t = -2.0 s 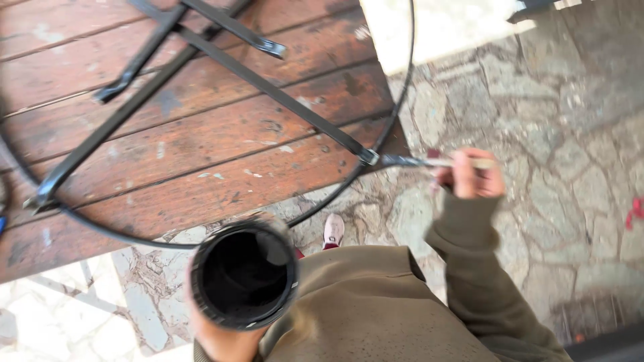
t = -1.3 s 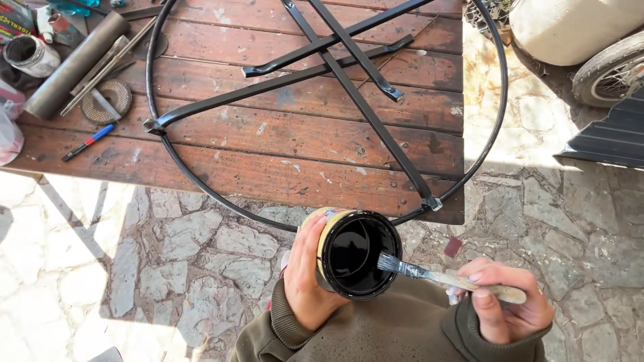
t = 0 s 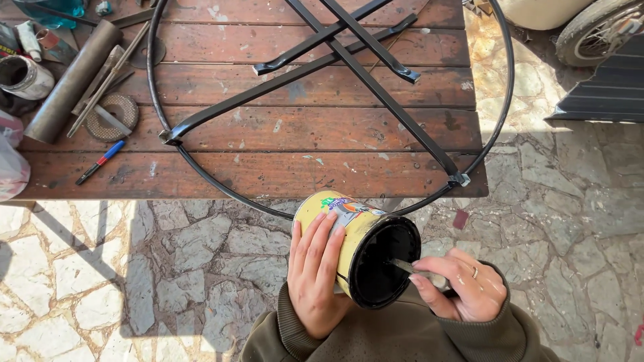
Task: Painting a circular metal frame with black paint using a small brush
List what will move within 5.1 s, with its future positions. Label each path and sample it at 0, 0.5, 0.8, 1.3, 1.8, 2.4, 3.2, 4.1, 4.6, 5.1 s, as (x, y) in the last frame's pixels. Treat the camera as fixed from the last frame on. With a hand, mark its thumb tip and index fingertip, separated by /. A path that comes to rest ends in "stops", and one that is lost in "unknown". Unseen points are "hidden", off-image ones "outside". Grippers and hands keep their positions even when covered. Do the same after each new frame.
yellow can of black paint: (359, 249) (370, 252) (383, 248) (429, 211) (438, 237) (448, 251) (450, 257) (422, 296) (415, 300) (412, 305)
small paintbrush: (423, 273) (436, 269) (463, 238) (541, 149) (487, 159) (478, 159) (472, 159) (435, 160) stops
left hand: (364, 276)/(341, 231) (379, 281)/(354, 230) (398, 274)/(350, 218) (441, 227)/(387, 194) (467, 244)/(405, 230) (471, 255)/(410, 250) (473, 260)/(415, 264) (431, 303)/(383, 315) (436, 309)/(375, 317) (429, 312)/(371, 323)
right hand: (418, 275)/(422, 264) (448, 267)/(446, 262) (508, 221)/(489, 228) (572, 133)/(560, 142) (484, 154)/(489, 158) (470, 151)/(478, 154) (461, 151)/(474, 154) (417, 160)/(438, 153) (419, 167)/(438, 161) (417, 161)/(438, 154)

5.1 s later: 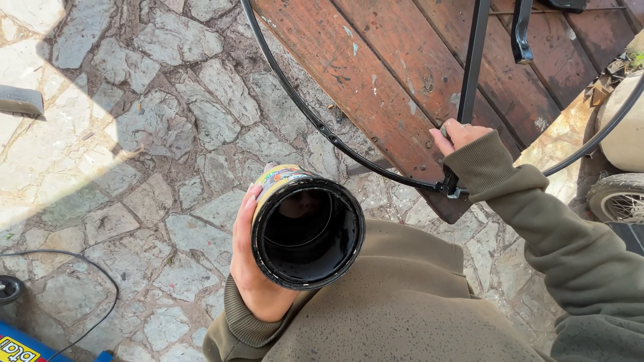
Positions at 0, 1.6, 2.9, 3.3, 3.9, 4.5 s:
yellow can of black paint: (305, 227) hidden hidden hidden (379, 112) (359, 82)
small paintbrush: (446, 147) (507, 166) (499, 172) (487, 196) (482, 199) (482, 200)
right hand: (433, 133)/(456, 144) (526, 149)/(515, 160) (500, 163)/(500, 169) (502, 189)/(500, 197) (500, 193)/(499, 202) (499, 193)/(498, 203)

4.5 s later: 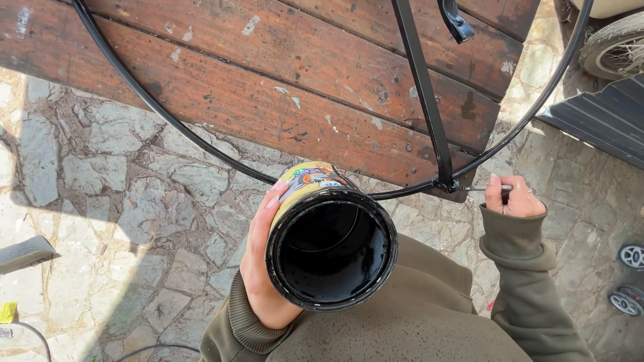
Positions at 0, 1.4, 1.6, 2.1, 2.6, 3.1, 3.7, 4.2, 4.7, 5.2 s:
yellow can of black paint: (328, 239) (349, 250) (347, 247) (352, 242) (345, 245) (339, 249) (342, 254) (352, 252) (353, 249) (345, 250)
small paintbrush: (483, 188) (462, 208) (464, 209) (482, 213) (485, 200) (486, 205) (492, 208) (490, 202) (499, 197) (436, 204)
left hand: (320, 254)/(273, 203) (346, 270)/(298, 213) (345, 268)/(296, 210) (351, 264)/(301, 203) (345, 270)/(295, 208) (340, 273)/(288, 215) (342, 274)/(291, 217) (352, 272)/(302, 215) (356, 267)/(301, 211) (345, 269)/(295, 213)
right hand: (497, 178)/(499, 186) (463, 207)/(464, 205) (466, 206)/(467, 205) (490, 211)/(488, 208) (497, 191)/(494, 199) (500, 196)/(498, 204) (513, 202)/(508, 208) (513, 198)/(510, 203) (524, 192)/(516, 197) (432, 207)/(435, 205)

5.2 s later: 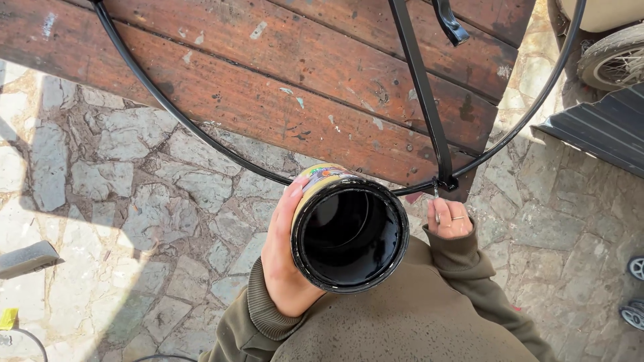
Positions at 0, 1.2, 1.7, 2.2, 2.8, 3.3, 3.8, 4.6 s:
yellow can of black paint: (346, 229) (340, 244) (362, 244) (385, 279) (403, 307) (436, 316) (587, 299) (587, 315)
small paintbrush: (437, 202) (437, 216) (514, 202) (525, 168) (512, 172) (494, 171) outside outside
left hand: (345, 249)/(298, 192) (340, 268)/(287, 207) (367, 283)/(316, 230) unknown
right hand: (433, 205)/(436, 202) (440, 223)/(442, 223) (525, 199)/(514, 201) (546, 164)/(536, 169) (524, 161)/(512, 170) (505, 163)/(493, 167) outside outside

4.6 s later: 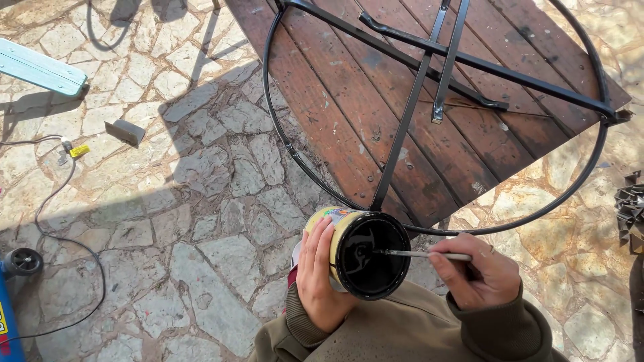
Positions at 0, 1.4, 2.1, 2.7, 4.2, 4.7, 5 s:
yellow can of black paint: (359, 252) (308, 210) (305, 201) (304, 205) stops
small paintbrush: (423, 254) (423, 226) (411, 216) (420, 216) (411, 216) (415, 220) (428, 224)
left hand: (367, 270)/(333, 229) (325, 242)/(279, 181) (321, 233)/(277, 171) (321, 236)/(276, 174) (326, 236)/(278, 173) stops
right hand: (434, 254)/(434, 249) (442, 222)/(438, 227) (424, 209)/(422, 216) (430, 206)/(429, 214) (428, 209)/(424, 216) (433, 216)/(429, 222) (443, 223)/(442, 227)

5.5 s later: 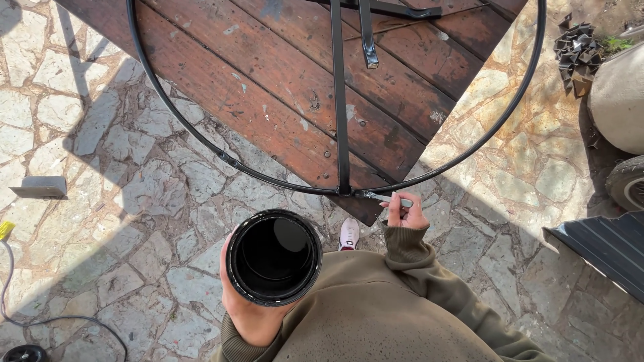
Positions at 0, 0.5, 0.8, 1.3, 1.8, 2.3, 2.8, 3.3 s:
yellow can of black paint: (274, 257) (270, 258) (273, 255) (280, 248) (277, 251) (276, 255) (279, 255) (287, 256)
small paintbrush: (384, 198) (386, 200) (395, 199) (393, 192) (425, 173) (401, 175) (408, 173) (415, 171)
left hand: (307, 275)/(225, 231) (302, 272)/(221, 227) (305, 268)/(226, 221) (309, 267)/(233, 216) (305, 275)/(229, 228) (306, 280)/(228, 237) (311, 279)/(230, 240) (317, 277)/(237, 242)
right hand: (396, 193)/(395, 196) (396, 196)/(396, 198) (406, 196)/(405, 198) (411, 185)/(408, 191) (444, 172)/(439, 174) (416, 163)/(409, 169) (424, 161)/(417, 166) (428, 158)/(422, 163)

